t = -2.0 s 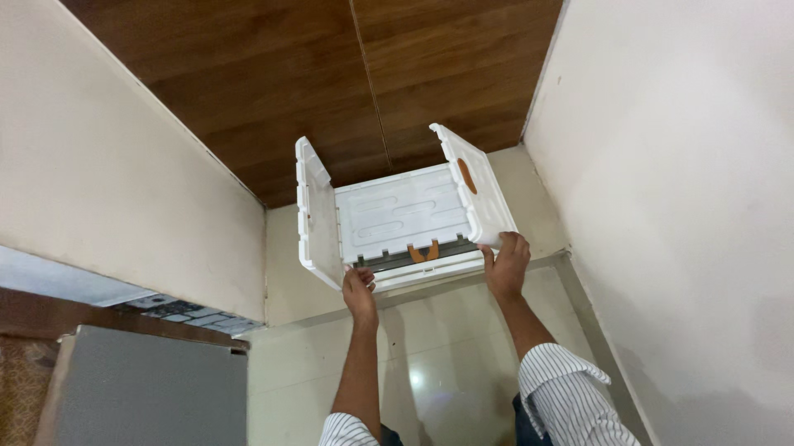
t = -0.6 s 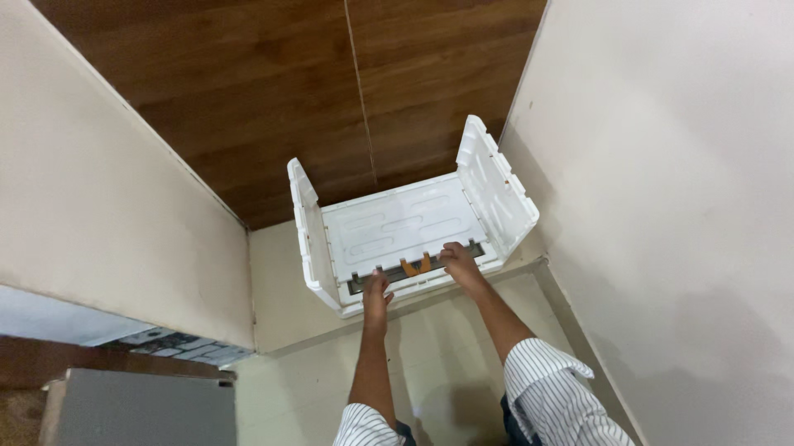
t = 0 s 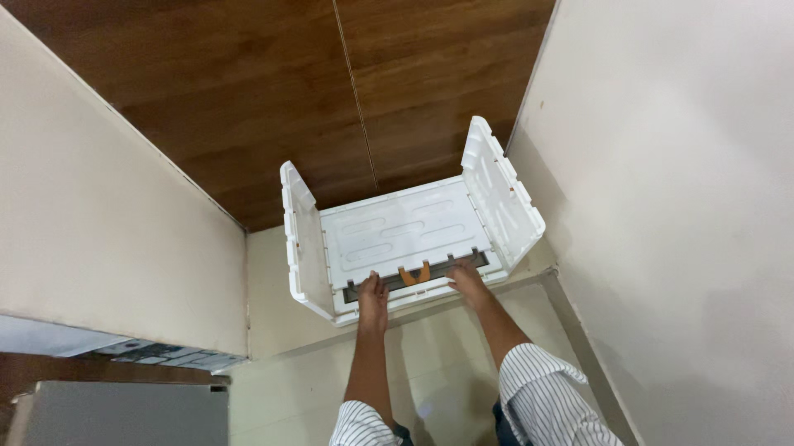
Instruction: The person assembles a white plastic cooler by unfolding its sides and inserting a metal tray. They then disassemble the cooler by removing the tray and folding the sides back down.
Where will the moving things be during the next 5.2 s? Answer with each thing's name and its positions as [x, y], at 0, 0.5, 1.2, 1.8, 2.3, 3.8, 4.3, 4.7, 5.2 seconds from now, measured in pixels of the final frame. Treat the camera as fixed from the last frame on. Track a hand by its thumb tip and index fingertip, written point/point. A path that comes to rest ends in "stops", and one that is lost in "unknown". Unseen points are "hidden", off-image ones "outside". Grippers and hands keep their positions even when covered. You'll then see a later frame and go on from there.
white plastic folding storage box with grey doors: [409, 238] [416, 243] [419, 262] [414, 272] [410, 276] [416, 290] [425, 275] [434, 269] [433, 256]
left hand: [369, 272]/[378, 273] [366, 269]/[362, 260] [362, 264]/[350, 245] [358, 255]/[334, 227] [348, 251]/[323, 228] [332, 240]/[323, 223] [344, 236]/[336, 208] [363, 232]/[342, 206] [391, 268]/[379, 249]
right hand: [445, 271]/[451, 258] [465, 253]/[479, 228] [461, 247]/[479, 213] [445, 227]/[458, 196] [449, 240]/[462, 200] [483, 221]/[483, 200] [492, 218]/[492, 188] [486, 213]/[501, 179] [457, 270]/[465, 233]

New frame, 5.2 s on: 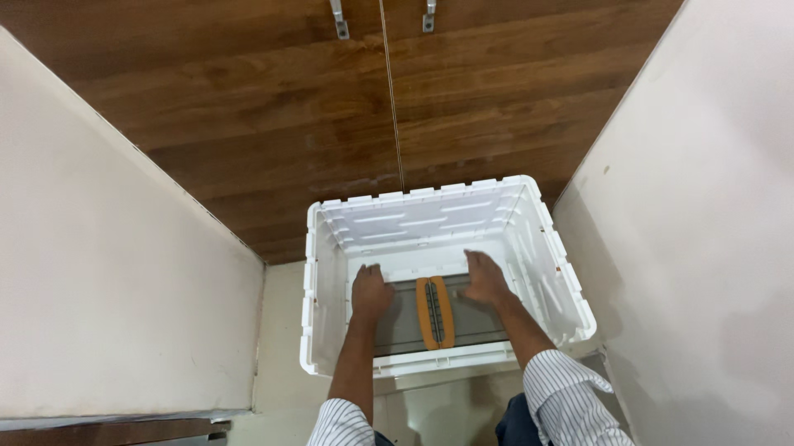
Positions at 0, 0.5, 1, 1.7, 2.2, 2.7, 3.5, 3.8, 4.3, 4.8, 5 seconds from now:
left hand: [388, 286]/[376, 265] [378, 319]/[361, 287] [375, 300]/[369, 275] [372, 293]/[360, 271] [390, 292]/[378, 271] [398, 294]/[383, 271] [406, 297]/[395, 271] [408, 298]/[395, 270] [408, 301]/[392, 272] [397, 292]/[383, 265] [393, 294]/[376, 266]
right hand: [460, 292]/[470, 251] [474, 315]/[476, 262] [433, 297]/[435, 280] [449, 287]/[452, 279] [458, 280]/[465, 272] [441, 297]/[441, 286] [484, 297]/[479, 256] [486, 295]/[481, 257] [484, 291]/[482, 253] [481, 277]/[478, 243] [486, 269]/[477, 242]

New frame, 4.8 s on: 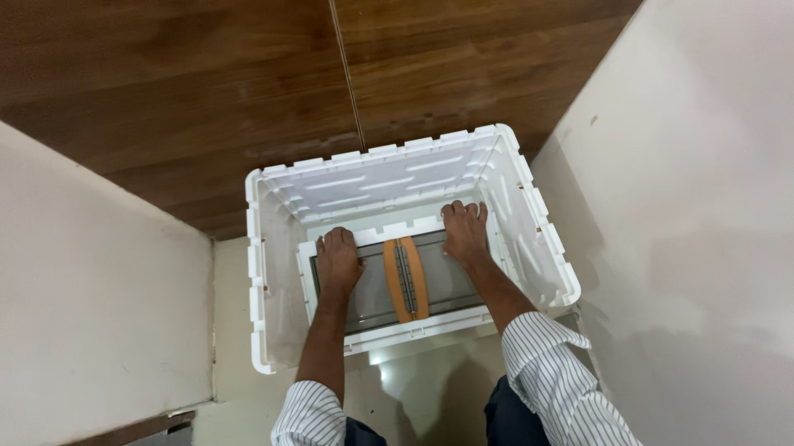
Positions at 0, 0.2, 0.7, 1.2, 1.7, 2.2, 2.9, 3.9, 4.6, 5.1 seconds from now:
white plastic folding storage box with grey doors: [402, 244] [396, 241] [376, 241] [375, 247] [376, 248] [370, 246] [358, 240] [364, 232] [360, 234] [358, 248]
left hand: [362, 261]/[347, 234] [357, 263]/[339, 235] [334, 270]/[318, 244] [332, 276]/[316, 249] [333, 289]/[319, 266] [333, 294]/[314, 275] [321, 302]/[308, 288] [326, 309]/[312, 296] [296, 327]/[277, 296] [260, 328]/[224, 314]
right hand: [447, 248]/[446, 213] [452, 240]/[444, 213] [441, 245]/[430, 217] [432, 263]/[433, 229] [438, 270]/[439, 239] [441, 275]/[438, 250] [440, 278]/[439, 249] [514, 262]/[517, 244] [482, 260]/[502, 245] [482, 263]/[501, 249]

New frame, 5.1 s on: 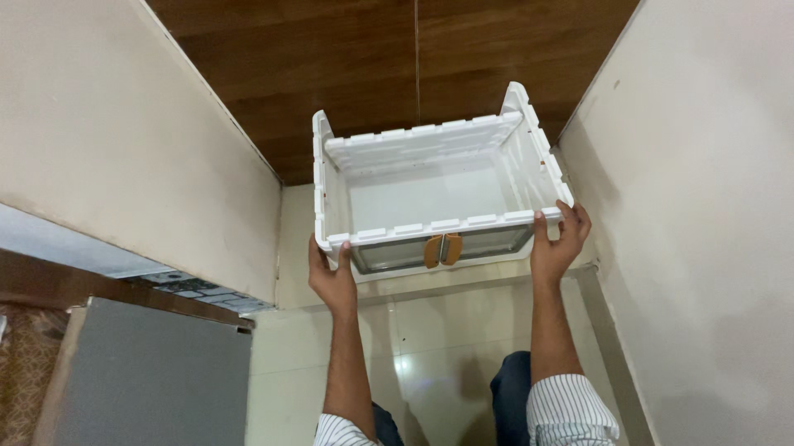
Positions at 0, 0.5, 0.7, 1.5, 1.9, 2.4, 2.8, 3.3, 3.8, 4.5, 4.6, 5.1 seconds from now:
left hand: [347, 246]/[318, 231] [331, 246]/[325, 231] [330, 245]/[331, 235] [329, 244]/[337, 231] [330, 245]/[336, 230] [340, 243]/[333, 228] [375, 249]/[375, 237] [427, 254]/[419, 245] [435, 255]/[412, 264] [416, 287]/[388, 265] [418, 280]/[387, 260] [420, 250]/[391, 243]
right hand: [538, 213]/[557, 202] [541, 217]/[559, 204] [543, 215]/[561, 202] [545, 213]/[556, 200] [546, 215]/[552, 204] [543, 209]/[554, 196] [524, 222]/[533, 219] [444, 248]/[457, 241] [443, 254]/[467, 258] [471, 271]/[490, 254] [469, 268]/[490, 250] [482, 255]/[503, 243]

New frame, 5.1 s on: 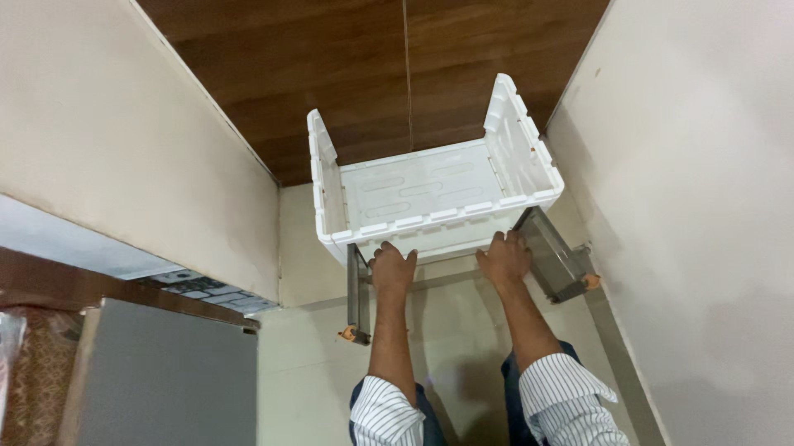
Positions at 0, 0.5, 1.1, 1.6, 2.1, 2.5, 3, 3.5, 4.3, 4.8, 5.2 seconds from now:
white plastic folding storage box with grey doors: [431, 186] [436, 202] [429, 199] [430, 208] [443, 209] [442, 219] [439, 209] [434, 212] [440, 218] [440, 218] [432, 215]
left hand: [416, 253]/[388, 249] [439, 241]/[421, 228] [390, 230]/[396, 232] [411, 220]/[381, 207] [416, 223]/[397, 189] [401, 215]/[387, 181] [384, 200]/[372, 162] [378, 201]/[368, 164] [442, 262]/[428, 232] [460, 325]/[455, 316] [357, 240]/[334, 217]
right hand: [478, 252]/[498, 238] [469, 237]/[485, 216] [490, 216]/[487, 216] [471, 212]/[486, 185] [474, 212]/[499, 172] [480, 211]/[499, 172] [481, 216]/[498, 177] [472, 220]/[485, 181] [460, 268]/[458, 234] [469, 307]/[455, 286] [527, 206]/[546, 180]

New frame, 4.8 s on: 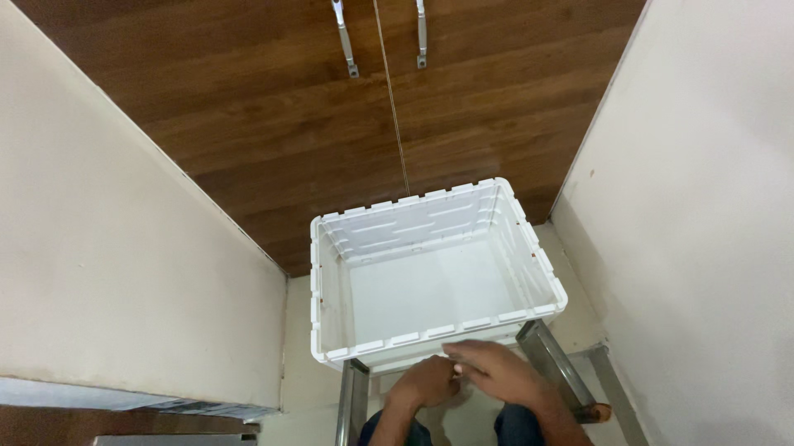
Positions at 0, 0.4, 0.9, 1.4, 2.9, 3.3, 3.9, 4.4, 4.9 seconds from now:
white plastic folding storage box with grey doors: [431, 273] [424, 268] [423, 272] [425, 272] [415, 294] stops
left hand: [456, 382]/[452, 371] [349, 298]/[327, 277] [347, 306]/[319, 285] [355, 308]/[318, 288] [303, 317]/[312, 291] [295, 323]/[309, 287] [286, 414]/[292, 352] outside unknown
right hand: [460, 364]/[445, 342] [515, 257]/[531, 230] [518, 273]/[525, 241] [519, 271]/[530, 242] [532, 255]/[512, 246] [547, 234]/[511, 222] [561, 252]/[503, 233] [347, 420]/[321, 367] outside

